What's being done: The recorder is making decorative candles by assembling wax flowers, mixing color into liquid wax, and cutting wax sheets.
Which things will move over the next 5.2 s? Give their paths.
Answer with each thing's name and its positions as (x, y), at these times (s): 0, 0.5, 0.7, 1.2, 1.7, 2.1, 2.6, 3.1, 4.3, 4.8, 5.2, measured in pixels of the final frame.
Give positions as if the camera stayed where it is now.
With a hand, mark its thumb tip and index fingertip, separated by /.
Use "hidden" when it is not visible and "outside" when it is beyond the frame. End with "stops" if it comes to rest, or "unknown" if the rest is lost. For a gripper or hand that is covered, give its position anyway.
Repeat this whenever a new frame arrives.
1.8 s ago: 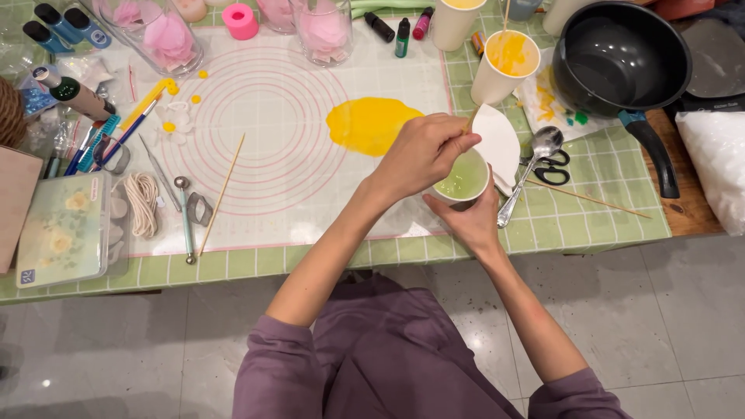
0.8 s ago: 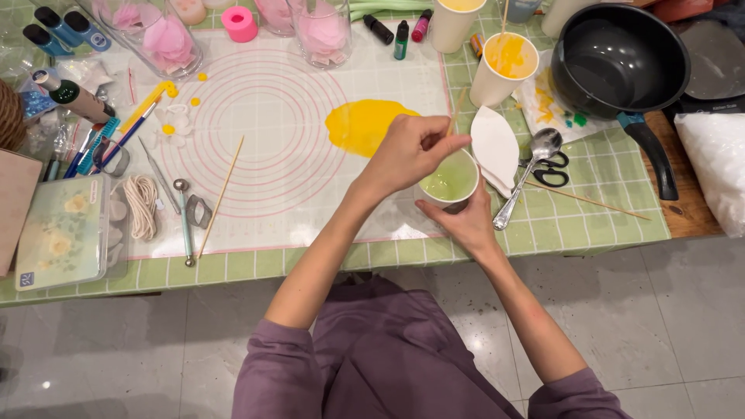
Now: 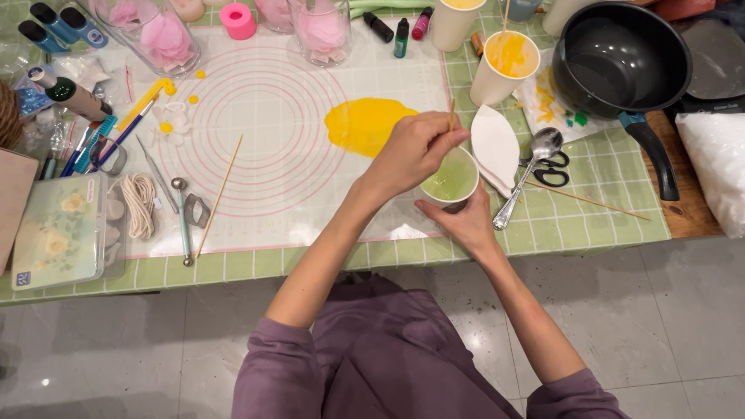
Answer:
paper cup of green wax: (449, 180) (449, 180) (450, 181) (448, 179) (447, 178) (447, 178) (446, 179) (444, 179) (435, 170) stops
wooden stirring stick: (451, 123) (456, 125) (457, 126) (453, 125) (443, 124) (440, 125) (434, 123) (408, 120) stops
green dye bottle with black cap: (402, 37) (402, 37) (402, 37) (402, 37) (402, 37) (402, 37) (402, 37) (402, 37) (319, 161) (353, 224) (357, 223)
left hand: (467, 136)/(454, 143) (468, 141)/(455, 145) (470, 143)/(454, 148) (470, 141)/(454, 147) (461, 134)/(452, 138) (458, 129)/(444, 140) (452, 125)/(438, 137) (395, 132)/(404, 106) (344, 164)/(334, 155) (375, 209)/(361, 212) (369, 219)/(365, 213)
right hand: (419, 205)/(449, 160) (418, 205)/(447, 159) (418, 205)/(446, 158) (419, 204)/(446, 160) (418, 203)/(445, 159) (418, 203)/(445, 158) (418, 204)/(443, 162) (415, 205)/(443, 164) (450, 215)/(452, 205) (369, 223)/(373, 207) (372, 219)/(375, 207)

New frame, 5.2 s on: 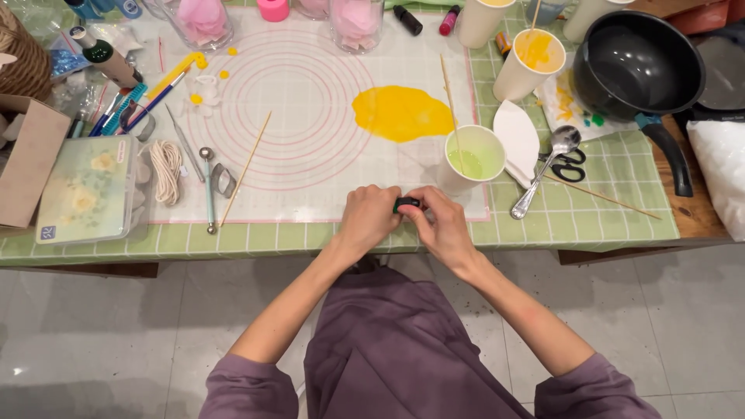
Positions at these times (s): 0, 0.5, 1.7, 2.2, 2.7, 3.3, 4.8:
green dye bottle with black cap: (403, 204) (387, 201) (330, 179) (314, 152) (297, 169) (277, 188) (420, 195)
dye box with light blue lid: hidden hidden outside outside outside outside (351, 188)
left hand: (397, 210)/(394, 204) (398, 219)/(394, 204) (343, 191)/(343, 167) (1, 215)/outside outside outside (314, 217)/(304, 167)
right hand: (405, 208)/(409, 197) (391, 229)/(392, 203) (355, 161)/(367, 184) (346, 147)/(339, 147) (327, 145)/(319, 152) (304, 165)/(299, 167) (409, 182)/(405, 180)

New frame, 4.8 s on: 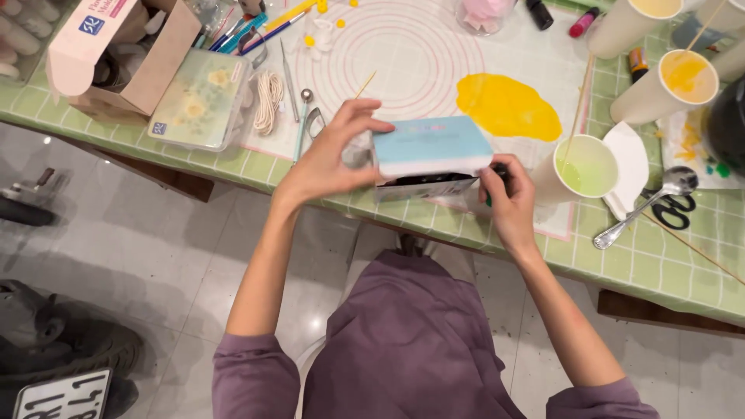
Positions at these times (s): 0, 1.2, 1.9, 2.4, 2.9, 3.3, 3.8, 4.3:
green dye bottle with black cap: (498, 180) (512, 184) (518, 187) (568, 178) (522, 171) (522, 171) (521, 174) (548, 176)
dye box with light blue lid: (431, 157) (430, 130) stops
blue dye bottle with black cap: hidden hidden (458, 110) (467, 111) (464, 135) (468, 137) (467, 139) (480, 138)
left hand: (386, 177)/(390, 126) (465, 159)/(478, 140) (450, 91)/(460, 79) (469, 92)/(487, 79) (466, 131)/(462, 115) (475, 129)/(453, 120) (472, 123)/(449, 121) (470, 107)/(471, 100)
right hand: (485, 168)/(481, 165) (517, 158)/(511, 140) (525, 178)/(520, 173) (588, 169)/(566, 160) (488, 164)/(508, 163) (493, 166)/(509, 164) (496, 167)/(510, 167) (591, 156)/(544, 153)

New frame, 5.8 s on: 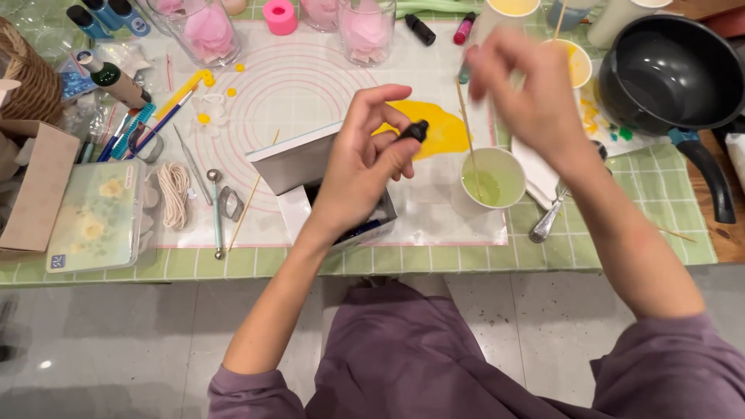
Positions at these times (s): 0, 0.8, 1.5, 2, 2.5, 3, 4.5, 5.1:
blue dye bottle with black cap: (411, 137) (455, 227) (452, 226) (466, 241) (507, 259) (466, 263) (373, 194) hidden
left hand: (415, 149)/(411, 102) (452, 242)/(446, 216) (446, 241)/(443, 222) (457, 257)/(458, 235) (496, 282)/(502, 251) (465, 285)/(470, 253) (373, 213)/(374, 184) (301, 217)/(235, 147)
right hand: (469, 65)/(476, 81) (458, 222)/(470, 234) (455, 224)/(464, 237) (466, 236)/(475, 251) (509, 268)/(508, 258) (476, 273)/(474, 256) (412, 179)/(399, 177) (367, 215)/(379, 155)

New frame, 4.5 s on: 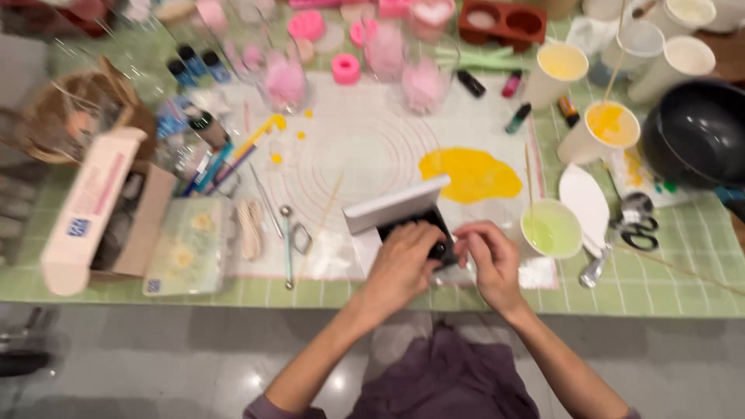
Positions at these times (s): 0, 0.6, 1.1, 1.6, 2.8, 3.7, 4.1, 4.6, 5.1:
paper cup of green wax: (547, 230) (547, 230) (547, 230) (547, 230) (547, 230) (529, 226) (515, 121) (476, 101) (474, 106)
dye box with light blue lid: (405, 227) (405, 227) (396, 256) outside hidden hidden hidden hidden hidden
wooden skewer: (326, 209) (326, 209) (326, 209) (326, 209) (326, 209) (327, 199) (376, 188) (383, 187) (385, 200)
left hand: (436, 268)/(440, 242) (374, 269)/(324, 206) (383, 292)/(335, 238) outside (159, 228)/(152, 223) (325, 197)/(322, 197) (379, 191)/(382, 178) (379, 197)/(383, 191) (378, 219)/(384, 204)
right hand: (473, 238)/(460, 235) (432, 269)/(450, 219) (426, 286)/(429, 230) (328, 309)/(314, 283) (545, 282)/(597, 251) (509, 244)/(540, 200) (490, 136)/(528, 98) (454, 108)/(495, 81) (455, 123)/(513, 89)

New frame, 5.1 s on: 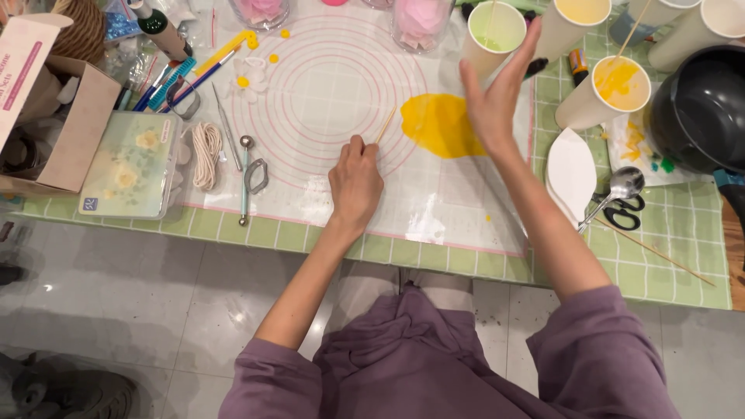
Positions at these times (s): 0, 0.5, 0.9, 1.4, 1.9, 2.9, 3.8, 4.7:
green dye bottle with black cap: (534, 68) (534, 68) (529, 90) (525, 92) (522, 91) (518, 81) (531, 68) (531, 66)
wooden skewer: (374, 147) (380, 152) (373, 153) (372, 154) (377, 152) (374, 153) (289, 129) (289, 129)
left hand: (365, 167)/(372, 151) (369, 175)/(377, 162) (366, 165)/(372, 152) (363, 170)/(372, 157) (365, 173)/(373, 165) (370, 160)/(375, 153) (374, 120)/(379, 108) (415, 99)/(415, 77)
right hand: (463, 63)/(537, 24) (480, 110)/(498, 71) (535, 104)/(545, 76) (533, 106)/(533, 84) (521, 100)/(529, 81) (514, 85)/(527, 73) (526, 71)/(544, 60) (520, 91)/(565, 55)

